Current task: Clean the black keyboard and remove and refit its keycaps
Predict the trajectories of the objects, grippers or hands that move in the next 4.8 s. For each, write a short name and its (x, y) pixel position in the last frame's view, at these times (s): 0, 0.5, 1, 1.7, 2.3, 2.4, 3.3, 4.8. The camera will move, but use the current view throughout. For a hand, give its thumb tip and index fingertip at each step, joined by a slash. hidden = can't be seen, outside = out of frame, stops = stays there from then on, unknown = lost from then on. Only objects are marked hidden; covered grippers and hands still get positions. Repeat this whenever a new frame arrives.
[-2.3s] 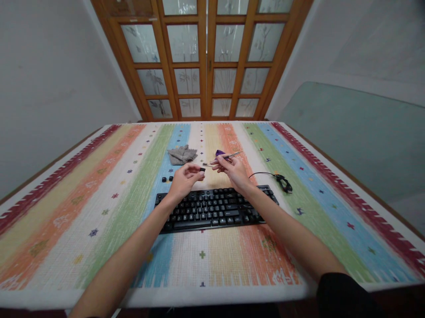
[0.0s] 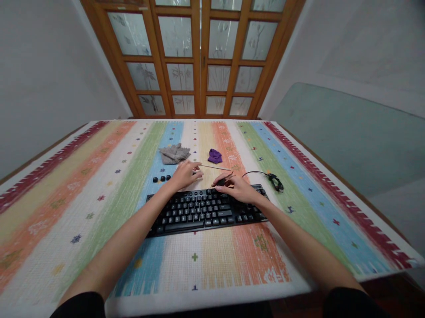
metal keycap puller: (224, 178) (223, 181) (219, 180) (216, 181) (217, 182) (217, 182) (216, 180) (214, 164)
black keycap: hidden hidden hidden hidden hidden hidden (210, 191) (203, 179)
left hand: (200, 175)/(202, 166) (156, 174)/(158, 174) (154, 182)/(156, 182) (153, 185)/(156, 189) (153, 185)/(156, 190) (153, 185)/(156, 190) (154, 185)/(156, 191) (193, 185)/(193, 177)
right hand: (214, 188)/(214, 188) (215, 190)/(214, 191) (210, 189)/(212, 190) (208, 190)/(209, 191) (211, 190)/(210, 192) (211, 191)/(209, 191) (210, 188)/(210, 189) (205, 167)/(209, 171)

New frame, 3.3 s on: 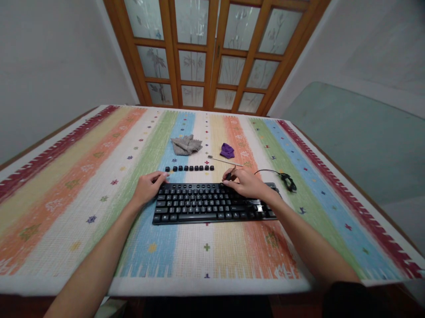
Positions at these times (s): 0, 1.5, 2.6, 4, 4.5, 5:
metal keycap puller: (230, 174) (232, 158) (246, 154) (251, 154) stops
black keycap: (224, 185) (219, 172) (226, 161) (230, 160) (228, 163) (221, 159)
left hand: (169, 174)/(168, 180) (210, 177)/(210, 169) (231, 165)/(224, 156) (233, 165)/(222, 161) (232, 168)/(228, 159) (225, 162)/(220, 159)
right hand: (224, 182)/(223, 183) (223, 160)/(225, 164) (238, 155)/(235, 158) (243, 154)/(238, 157) (239, 155)/(235, 161) (237, 156)/(236, 162)

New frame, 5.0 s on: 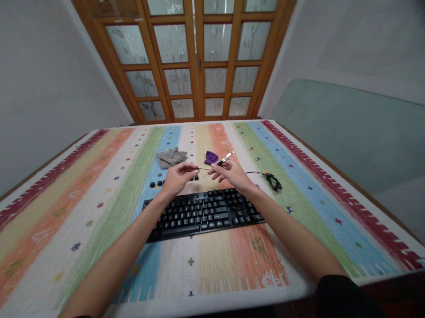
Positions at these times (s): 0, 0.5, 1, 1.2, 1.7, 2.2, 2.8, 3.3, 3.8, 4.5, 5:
metal keycap puller: (224, 160) (233, 156) (229, 172) (226, 177) (221, 180) (219, 181) (221, 183) (214, 183) (213, 185) (218, 188) (216, 180)
black keycap: (196, 170) (203, 173) (201, 175) stops
left hand: (201, 172)/(198, 169) (204, 179)/(208, 174) (201, 179)/(208, 172) (201, 179)/(207, 172) (201, 178)/(204, 170) (174, 181)/(175, 183) (160, 197)/(159, 202) (159, 198)/(160, 202) (159, 199)/(159, 202) (159, 203)/(158, 207) (160, 204)/(159, 207)
right hand: (209, 165)/(212, 171) (220, 163)/(222, 168) (216, 186)/(219, 186) (215, 190)/(217, 186) (212, 191)/(213, 190) (212, 191)/(215, 194) (213, 193)/(214, 193) (210, 193)/(210, 194) (209, 194)/(210, 194) (212, 198)/(213, 197) (209, 194)/(213, 194)

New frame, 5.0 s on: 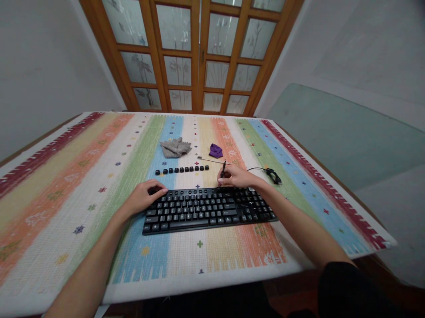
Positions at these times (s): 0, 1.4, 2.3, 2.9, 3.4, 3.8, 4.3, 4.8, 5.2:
metal keycap puller: (223, 170) (230, 159) (239, 155) (256, 145) (255, 147) (255, 146) (245, 155) (241, 171) (241, 179)
black keycap: (220, 186) (213, 167) (219, 156) (220, 159) (211, 163) (212, 164) stops
left hand: (168, 190)/(165, 193) (220, 171)/(216, 170) (229, 158)/(219, 158) (229, 161)/(224, 159) (214, 169)/(213, 165) (217, 170)/(214, 168) (215, 171)/(212, 168) (215, 169)/(212, 164) (216, 182)/(216, 173)
right hand: (217, 183)/(219, 184) (221, 158)/(221, 163) (231, 154)/(228, 157) (246, 143)/(242, 147) (244, 149)/(239, 153) (243, 151)/(239, 154) (233, 163)/(230, 164) (232, 180)/(229, 179) (232, 187)/(230, 188)

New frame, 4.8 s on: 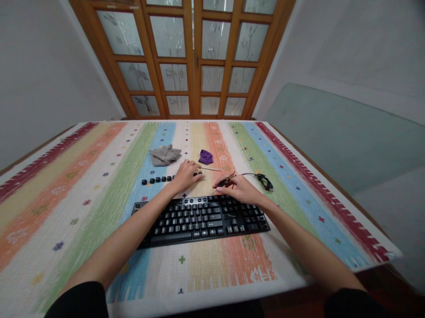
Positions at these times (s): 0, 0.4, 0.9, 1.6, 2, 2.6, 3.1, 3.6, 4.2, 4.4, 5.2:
metal keycap puller: (226, 180) (226, 188) (224, 189) (220, 189) (219, 191) (216, 184) (217, 178) (220, 174) (225, 170) (227, 171) (228, 169)
black keycap: hidden hidden hidden hidden hidden (211, 196) (210, 197) (205, 187) (204, 177) (206, 174) (206, 170)
left hand: (204, 176)/(201, 172) (200, 192)/(202, 182) (200, 221)/(199, 193) (200, 222)/(199, 197) (199, 225)/(200, 202) (198, 229)/(200, 206) (200, 225)/(200, 204) (209, 193)/(206, 185) (213, 181)/(212, 174) (213, 177)/(211, 171) (211, 173)/(203, 172)
right hand: (216, 190)/(215, 189) (217, 197)/(216, 198) (216, 198)/(213, 197) (212, 198)/(211, 198) (213, 199)/(211, 199) (211, 194)/(210, 194) (209, 188)/(214, 187) (210, 176)/(213, 179) (216, 172)/(217, 172) (216, 172)/(218, 171) (217, 166)/(219, 169)

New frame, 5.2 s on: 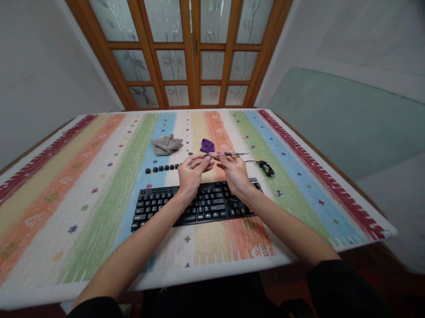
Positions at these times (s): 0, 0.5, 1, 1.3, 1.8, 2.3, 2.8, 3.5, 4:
metal keycap puller: (230, 154) (231, 154) (229, 157) (232, 158) (229, 161) (235, 157) (250, 153) (259, 157) (256, 158)
black keycap: (208, 155) (210, 158) (211, 158) (211, 157) (210, 157) (206, 156) (189, 146) (206, 158) (207, 159)
left hand: (213, 158)/(205, 158) (214, 162)/(209, 160) (216, 162)/(209, 160) (216, 160)/(207, 158) (215, 156)/(207, 158) (215, 157)/(210, 155) (194, 150)/(191, 145) (205, 163)/(207, 161) (206, 163)/(207, 163)
right hand: (219, 151)/(221, 155) (221, 151)/(222, 155) (222, 153)/(223, 156) (221, 153)/(222, 157) (216, 158)/(217, 157) (221, 155)/(221, 152) (237, 150)/(237, 151) (247, 154)/(246, 157) (244, 157)/(242, 160)

